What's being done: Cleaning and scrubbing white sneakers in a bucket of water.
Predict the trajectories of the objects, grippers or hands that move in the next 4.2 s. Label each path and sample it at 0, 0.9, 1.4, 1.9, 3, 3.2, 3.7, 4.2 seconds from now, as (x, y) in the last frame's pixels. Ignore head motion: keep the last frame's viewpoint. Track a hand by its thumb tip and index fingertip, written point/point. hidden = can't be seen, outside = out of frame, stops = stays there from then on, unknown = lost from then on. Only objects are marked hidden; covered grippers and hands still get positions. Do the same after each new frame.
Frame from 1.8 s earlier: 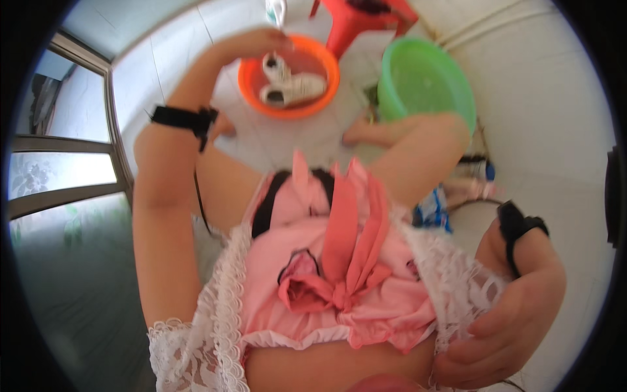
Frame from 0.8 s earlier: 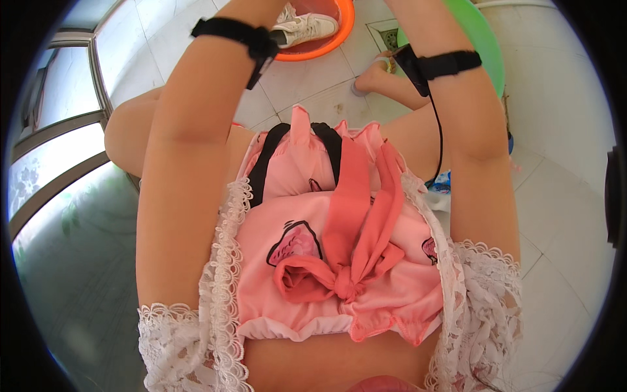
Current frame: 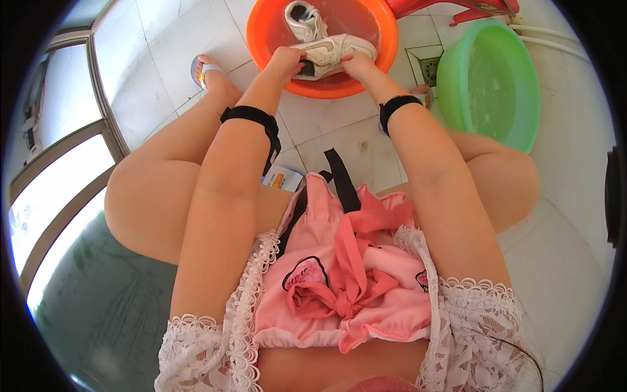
white sneaker: (331, 54) (320, 77) (313, 91) stops
left hand: (302, 59)/(305, 58) (318, 85)/(324, 80) (307, 58)/(310, 61) (313, 57)/(319, 56) (298, 76)/(301, 73) (300, 75)/(304, 74) stops
right hand: (333, 69)/(332, 68) (332, 110)/(327, 101) (421, 268)/(421, 268) (412, 306)/(405, 293) (350, 137)/(345, 128) (351, 131)/(346, 124) (347, 121)/(343, 116) (348, 119)/(344, 117)

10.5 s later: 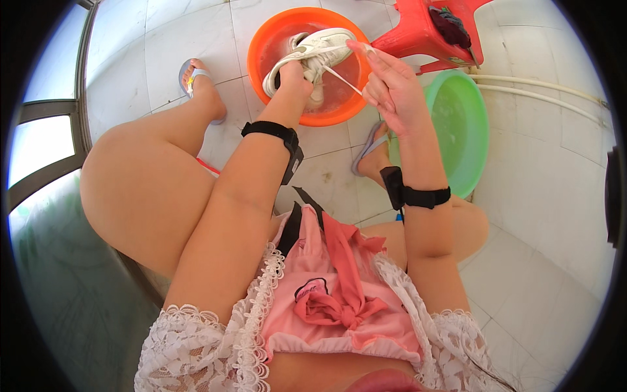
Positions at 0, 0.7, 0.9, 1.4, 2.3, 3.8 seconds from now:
white sneaker: (312, 55) (334, 49) (347, 46) (342, 52) (317, 62) (306, 76)
left hand: (298, 51)/(305, 46) (311, 53)/(327, 49) (318, 50)/(332, 46) (320, 49)/(332, 44) (314, 72)/(318, 63) (306, 47)/(312, 44)
right hand: (378, 58)/(357, 50) (349, 71)/(350, 66) (347, 70)/(351, 68) (343, 75)/(345, 81) (343, 65)/(340, 70) (374, 91)/(391, 107)

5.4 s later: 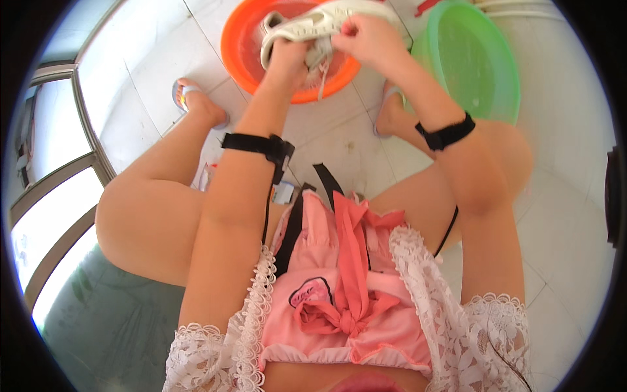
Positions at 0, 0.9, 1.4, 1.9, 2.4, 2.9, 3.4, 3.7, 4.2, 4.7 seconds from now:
white sneaker: (323, 26) (317, 30) (306, 34) (300, 38) (304, 38) (302, 47) (278, 58) (267, 63) (245, 62) (252, 43)
left hand: (312, 29)/(313, 21) (314, 38)/(322, 34) (302, 41)/(303, 32) (291, 30)/(297, 22) (295, 31)/(300, 25) (304, 34)/(300, 19) (285, 23)/(288, 13) (271, 22)/(278, 12) (247, 13)/outside (250, 11)/(264, 2)
right hand: (336, 35)/(351, 37) (323, 49)/(327, 53) (330, 61)/(334, 47) (365, 211)/(361, 207) (394, 125)/(397, 116) (410, 170)/(410, 160) (294, 208)/(285, 202) (288, 206)/(280, 205) (237, 168)/(229, 166) (251, 200)/(229, 197)

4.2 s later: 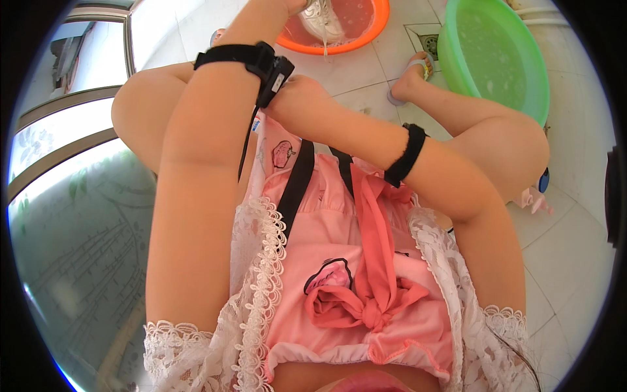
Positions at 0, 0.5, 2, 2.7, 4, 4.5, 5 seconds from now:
white sneaker: (308, 5) outside (357, 24) (361, 17) (343, 11) outside (339, 3)
left hand: outside outside (343, 27)/(350, 23) (345, 20)/(352, 15) (350, 13)/(358, 10) outside (321, 8)/(331, 4)
right hand: (274, 106)/(267, 102) (281, 147)/(257, 140) (544, 321)/(549, 307) outside (352, 12)/(354, 11) outside/(347, 6) outside

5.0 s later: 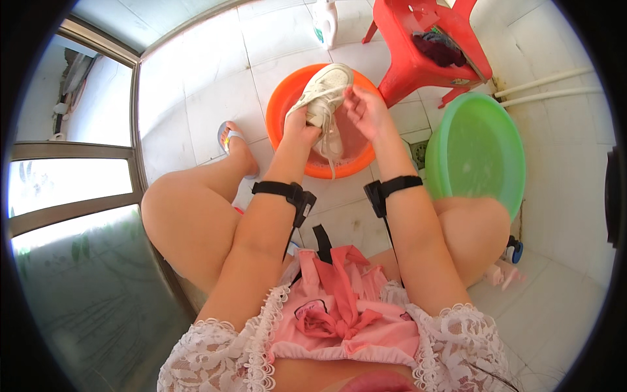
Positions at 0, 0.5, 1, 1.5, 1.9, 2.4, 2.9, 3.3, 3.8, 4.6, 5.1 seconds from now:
white sneaker: (321, 95) (322, 94) (324, 96) (323, 103) (326, 91) (324, 100) (309, 101) (311, 97) (304, 98) (321, 96) (324, 103)
left hand: (306, 100)/(315, 95) (309, 97)/(318, 91) (309, 99)/(318, 93) (308, 105)/(314, 99) (314, 101)/(324, 93) (314, 105)/(319, 98) (299, 99)/(305, 92) (301, 97)/(309, 90) (294, 102)/(300, 94) (303, 104)/(309, 99) (309, 108)/(312, 103)
right hand: (356, 86)/(344, 88) (339, 91)/(330, 95) (398, 42)/(375, 35) (404, 60)/(392, 63) (331, 107)/(335, 100) (335, 114)/(329, 113) (345, 117)/(347, 101) (369, 99)/(372, 96) (385, 87)/(386, 77) (308, 125)/(312, 129) (393, 54)/(375, 55)

